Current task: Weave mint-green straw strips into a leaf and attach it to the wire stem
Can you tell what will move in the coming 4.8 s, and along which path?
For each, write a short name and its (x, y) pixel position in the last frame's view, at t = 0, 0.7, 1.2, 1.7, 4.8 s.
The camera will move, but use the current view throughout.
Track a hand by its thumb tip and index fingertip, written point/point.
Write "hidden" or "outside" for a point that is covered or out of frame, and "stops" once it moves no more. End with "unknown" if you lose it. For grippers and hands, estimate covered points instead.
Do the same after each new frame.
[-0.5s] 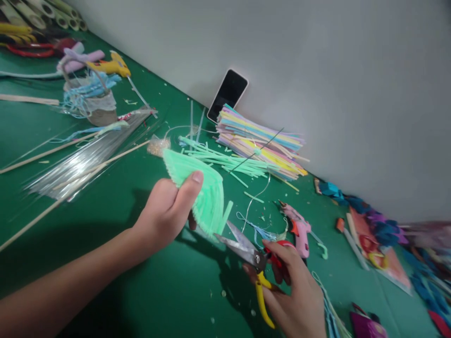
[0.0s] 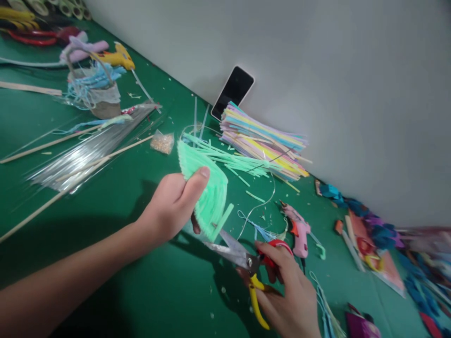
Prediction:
mint-green woven leaf on wire frame: (206, 188) (204, 188) (202, 186) (201, 183) (220, 211)
red and yellow handled scissors: (252, 264) (249, 266) (246, 251) (244, 247) (307, 249)
left hand: (208, 174)/(179, 207) (204, 169)/(176, 195) unknown
right hand: (250, 265)/(256, 246) (257, 271)/(253, 255) (258, 251)/(251, 242) (253, 248)/(246, 243) (264, 232)/(259, 241)

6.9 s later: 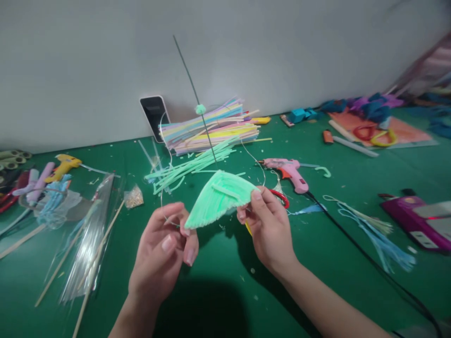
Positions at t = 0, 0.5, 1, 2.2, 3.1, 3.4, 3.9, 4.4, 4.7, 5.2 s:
left hand: (172, 237)/(181, 207) (174, 220)/(175, 224) (167, 229)/(177, 217) (173, 226)/(174, 228) (174, 226)/(176, 230) (175, 225)/(177, 226) (174, 227)/(175, 230) (175, 224)/(177, 227) (176, 224)/(177, 229) (173, 221)/(174, 228)
right hand: (252, 190)/(250, 201) (256, 188)/(253, 199) (253, 189)/(249, 202) (261, 192)/(256, 202) stops

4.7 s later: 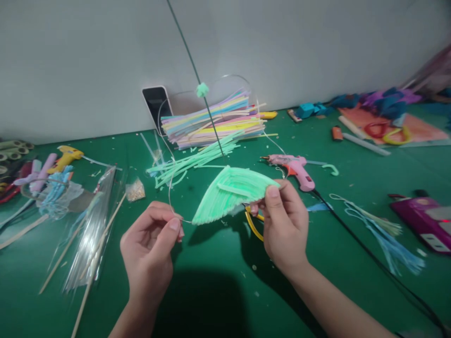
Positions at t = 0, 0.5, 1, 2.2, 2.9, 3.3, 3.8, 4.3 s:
mint-green woven leaf on wire frame: (230, 191) (227, 190) (226, 190) (233, 188) (227, 193) (200, 200) (203, 201) (180, 189)
left hand: (178, 219)/(179, 224) (175, 215)/(175, 222) (173, 214)/(175, 220) (167, 212)/(175, 213) (216, 226)/(208, 199) (208, 213)/(207, 213) (208, 212)/(206, 211) (182, 200)/(176, 198)
right hand: (270, 186)/(264, 195) (269, 188)/(261, 196) (269, 189)/(261, 199) (272, 186)/(267, 197) (267, 189)/(260, 197) (241, 196)/(242, 192) (223, 216)/(221, 213) (230, 200)/(228, 192)

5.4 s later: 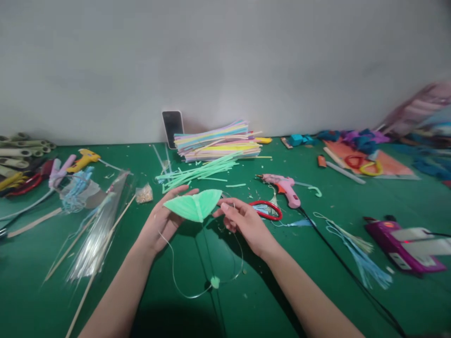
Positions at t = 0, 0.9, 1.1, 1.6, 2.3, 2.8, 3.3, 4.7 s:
mint-green woven leaf on wire frame: (195, 205) (207, 208) (208, 210) (209, 211) (209, 212) (207, 212) (207, 217) (209, 219)
left hand: (180, 196)/(185, 188) (194, 206)/(193, 199) (195, 207)/(193, 199) (197, 209)/(195, 201) (197, 208)/(195, 201) (198, 210)/(198, 204) (203, 218)/(201, 213) (207, 221)/(204, 223)
right hand: (225, 201)/(219, 204) (222, 214)/(223, 218) (221, 215)/(222, 217) (221, 217)/(219, 213) (220, 217)/(220, 217) (222, 218)/(220, 218) (216, 229)/(219, 224) (222, 220)/(224, 224)

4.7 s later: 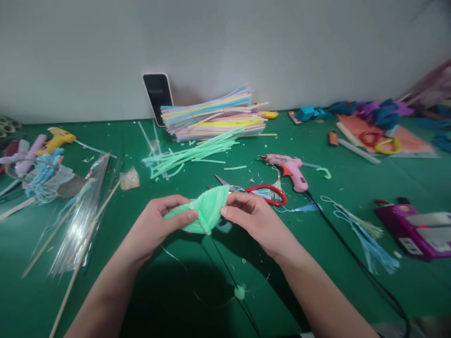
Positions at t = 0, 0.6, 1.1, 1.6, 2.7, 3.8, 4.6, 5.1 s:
mint-green woven leaf on wire frame: (203, 209) (205, 212) (202, 210) (204, 211) (183, 208) (190, 193) (151, 181) (145, 169)
short mint-green straw offcut: hidden hidden hidden hidden (194, 202) hidden (196, 203) (217, 190)
left hand: (200, 212)/(198, 214) (202, 214)/(200, 215) (201, 213)/(198, 213) (201, 213)/(198, 215) (173, 203)/(176, 190) (191, 210)/(189, 204) (140, 186)/(146, 180) (146, 183)/(146, 172)
right hand: (218, 211)/(221, 215) (223, 208)/(225, 210) (216, 210)/(224, 217) (214, 223)/(220, 223) (204, 228)/(197, 248) (205, 219)/(203, 223) (203, 202)/(202, 204) (222, 202)/(221, 186)

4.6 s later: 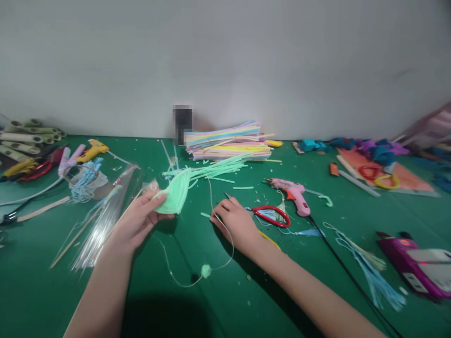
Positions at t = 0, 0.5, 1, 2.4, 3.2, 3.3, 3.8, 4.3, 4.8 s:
mint-green woven leaf on wire frame: (175, 192) (171, 181) (206, 212) (202, 274) stops
long mint-green straw strip: hidden hidden hidden hidden (287, 85) (312, 92) (249, 256) (238, 252) (243, 250)
short mint-green straw offcut: (209, 216) (228, 206) (246, 197) stops
left hand: (169, 195)/(172, 191) (172, 193)/(173, 185) (199, 203)/(202, 199) (186, 195)/(193, 201) (183, 191)/(193, 201) (184, 192)/(193, 201) (198, 209)/(200, 207) (198, 249)/(205, 240) (194, 244)/(193, 248)
right hand: (216, 216)/(214, 218) (234, 217)/(233, 203) (241, 196)/(229, 201) (204, 176)/(203, 169) (276, 98)/(263, 100) (315, 87)/(288, 93) (248, 260)/(241, 265) (227, 252)/(223, 254) (234, 251)/(222, 241)

